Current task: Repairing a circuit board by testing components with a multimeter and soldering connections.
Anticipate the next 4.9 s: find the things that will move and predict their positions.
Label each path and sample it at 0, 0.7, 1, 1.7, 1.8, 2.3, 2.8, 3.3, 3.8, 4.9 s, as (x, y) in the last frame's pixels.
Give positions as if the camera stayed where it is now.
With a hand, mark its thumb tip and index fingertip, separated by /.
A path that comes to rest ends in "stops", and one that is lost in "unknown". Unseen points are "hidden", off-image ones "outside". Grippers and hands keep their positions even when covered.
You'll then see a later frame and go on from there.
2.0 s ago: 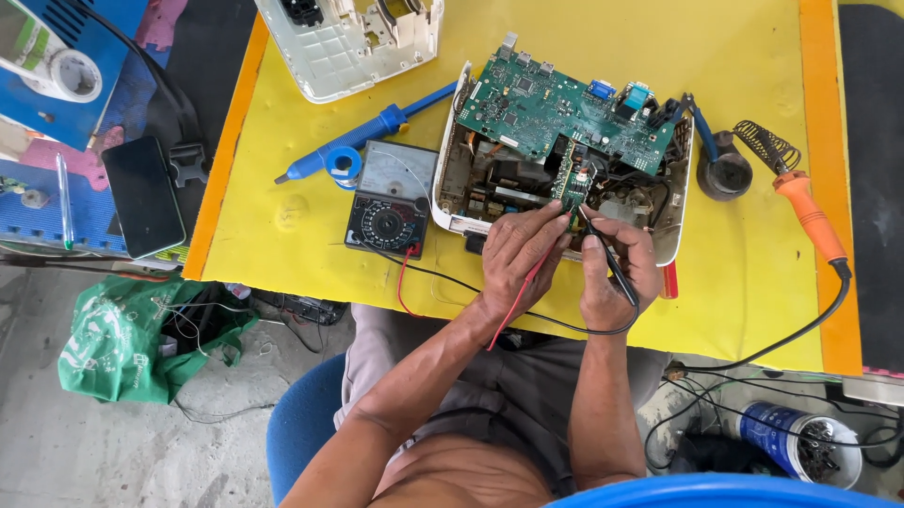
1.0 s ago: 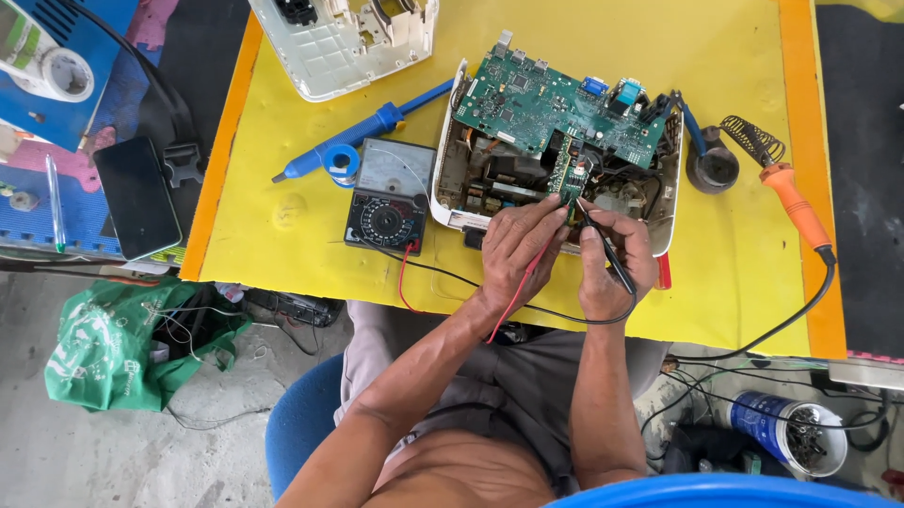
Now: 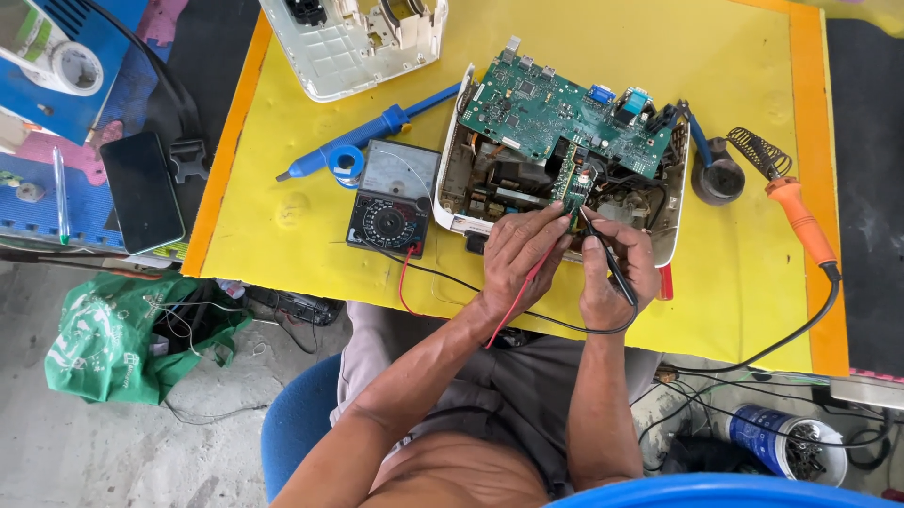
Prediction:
red multimeter probe: (541, 262) (541, 261) (540, 263) (541, 260) (541, 259) (539, 267) (432, 296) (425, 336) (425, 331) hidden
black multimeter probe: (609, 260) (609, 259) (611, 260) (610, 258) (610, 257) (611, 264) (612, 278) (556, 362) (541, 356) hidden
small narrow green circuit board: (573, 181) (574, 181) (573, 182) (573, 181) (573, 181) (571, 183) (556, 192) stops
left hand: (572, 235)/(574, 221) (572, 235)/(573, 220) (569, 235)/(573, 221) (572, 236)/(573, 221) (572, 236)/(573, 221) (573, 241)/(573, 224) (458, 277)/(468, 261) (433, 296)/(453, 295) (448, 285)/(452, 287) (489, 325)/(509, 310)
right hand: (593, 238)/(598, 229) (594, 238)/(598, 229) (593, 240)/(600, 230) (594, 238)/(599, 229) (593, 237)/(600, 228) (593, 239)/(601, 229) (591, 250)/(598, 245) (537, 341)/(537, 332) (537, 344)/(522, 326) (564, 258)/(545, 251)

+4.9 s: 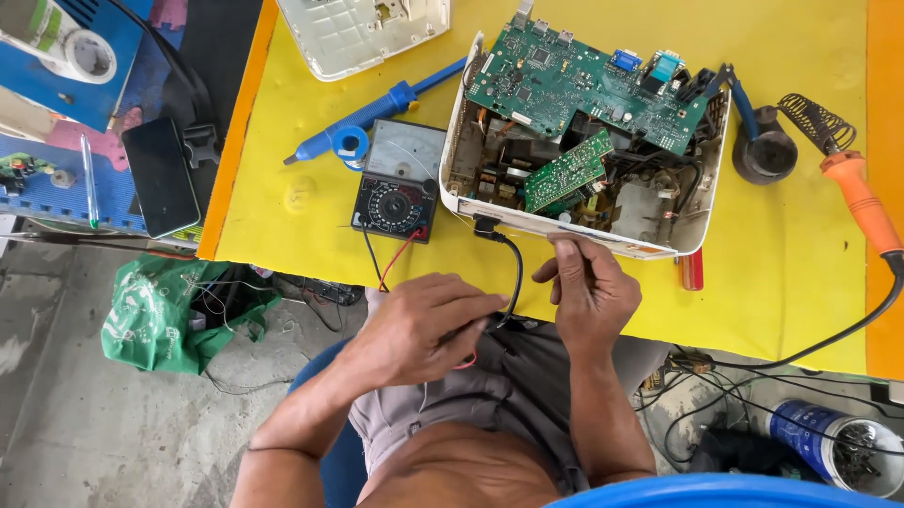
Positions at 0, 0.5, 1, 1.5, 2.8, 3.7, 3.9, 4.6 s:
thin silver solder wire: hidden (498, 231) (512, 177) (510, 167) (500, 142) (492, 142) (495, 162) (472, 150)
orange-handled soldering iron: (855, 189) (855, 189) (855, 189) (855, 189) (857, 187) (785, 272) (755, 269) (673, 257)
left hand: (482, 319)/(504, 303) (523, 247)/(514, 242) (560, 195)/(555, 191) (554, 183)/(552, 181) (555, 166)/(564, 159) (547, 169)/(559, 164) (527, 173)/(539, 168) (512, 186)/(517, 184)
right hand: (569, 247)/(550, 238) (594, 242)/(580, 235) (605, 182)/(609, 169) (604, 157)/(598, 150) (880, 219)/(854, 204) (829, 285)/(783, 264) (801, 309)/(780, 267) (693, 265)/(688, 257)

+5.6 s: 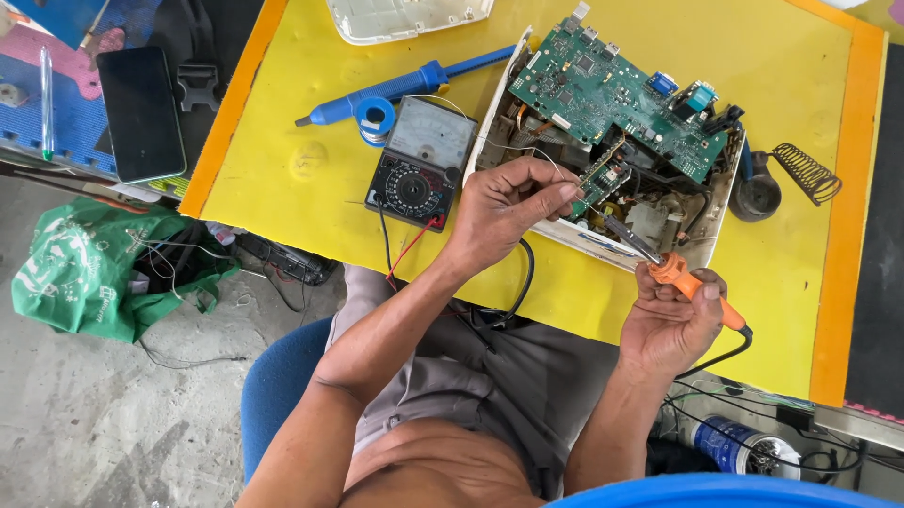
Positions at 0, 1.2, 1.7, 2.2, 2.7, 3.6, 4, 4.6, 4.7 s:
thin silver solder wire: (530, 150) (545, 144) (532, 140) (536, 140) (542, 122) (554, 117) (554, 124) (556, 131) (557, 132)
orange-handled soldering iron: (681, 279) (659, 180) (687, 275) (697, 270) (651, 184) (694, 156) (688, 170) (718, 269) (720, 279)
left hand: (573, 191)/(576, 182) (597, 187)/(595, 186) (578, 195)/(567, 196) (576, 196)/(566, 202) (579, 175)/(581, 178) (603, 163)/(606, 160) (603, 178)/(609, 178) (604, 186)/(594, 187) (605, 187)/(593, 189)
right hand: (708, 284)/(699, 275) (627, 199)/(646, 194) (694, 282)/(702, 267) (706, 281)/(712, 266) (587, 203)/(657, 177) (630, 186)/(712, 133) (633, 195)/(702, 155) (721, 269)/(734, 259) (739, 284)/(735, 282)

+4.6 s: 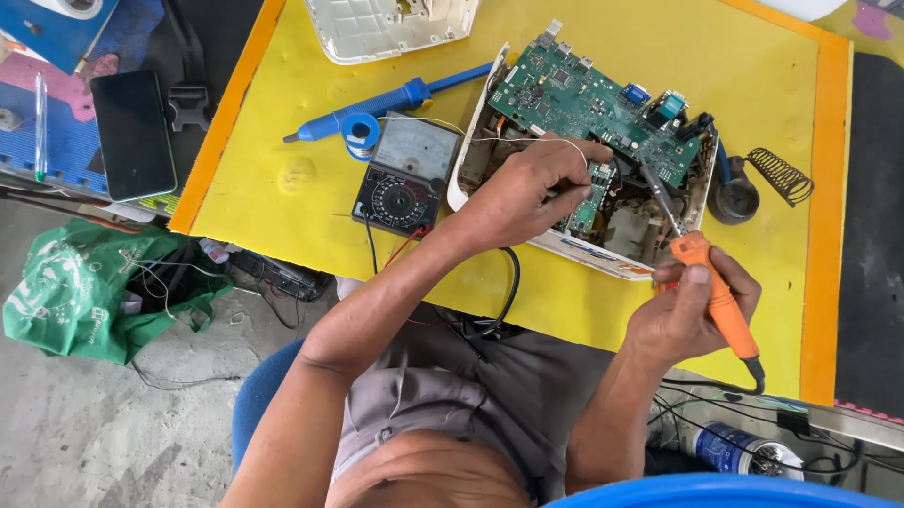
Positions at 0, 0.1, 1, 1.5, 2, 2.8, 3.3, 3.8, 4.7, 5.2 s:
orange-handled soldering iron: (699, 268) (701, 277) (692, 288) (693, 287) (711, 282) (700, 278) stops
right hand: (702, 268)/(714, 258) (719, 282)/(716, 280) (708, 286)/(707, 294) (711, 287)/(712, 293) (731, 284)/(724, 287) (718, 271)/(709, 275) (718, 271)/(713, 282) (714, 272)/(711, 277) (717, 278)/(712, 282) (709, 280)/(712, 277)

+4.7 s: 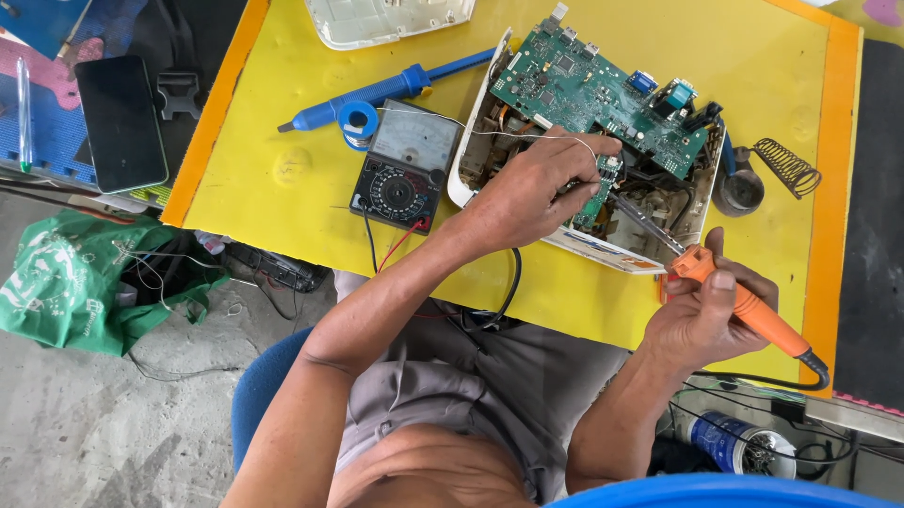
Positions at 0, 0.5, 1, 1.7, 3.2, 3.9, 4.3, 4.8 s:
small narrow green circuit board: (596, 189) (600, 189) (603, 191) (608, 190) stops
thin silver solder wire: (541, 137) (546, 136) (551, 138) stops
orange-handled soldering iron: (709, 278) (708, 277) (709, 282) (712, 280) (711, 280) (714, 279) (732, 270) (708, 292)
left hand: (593, 187)/(584, 190) (596, 186)/(585, 191) (596, 187)/(589, 190) (602, 187)/(592, 190) (605, 182)/(604, 185) (606, 186)/(605, 189) (610, 186)/(607, 192) (604, 191)/(596, 196)
right hand: (728, 275)/(722, 279) (719, 277)/(722, 273) (723, 279)/(724, 276) (726, 280)/(726, 273) (720, 286)/(722, 279) (727, 277)/(736, 268) (748, 263)/(742, 263) (713, 291)/(720, 287)

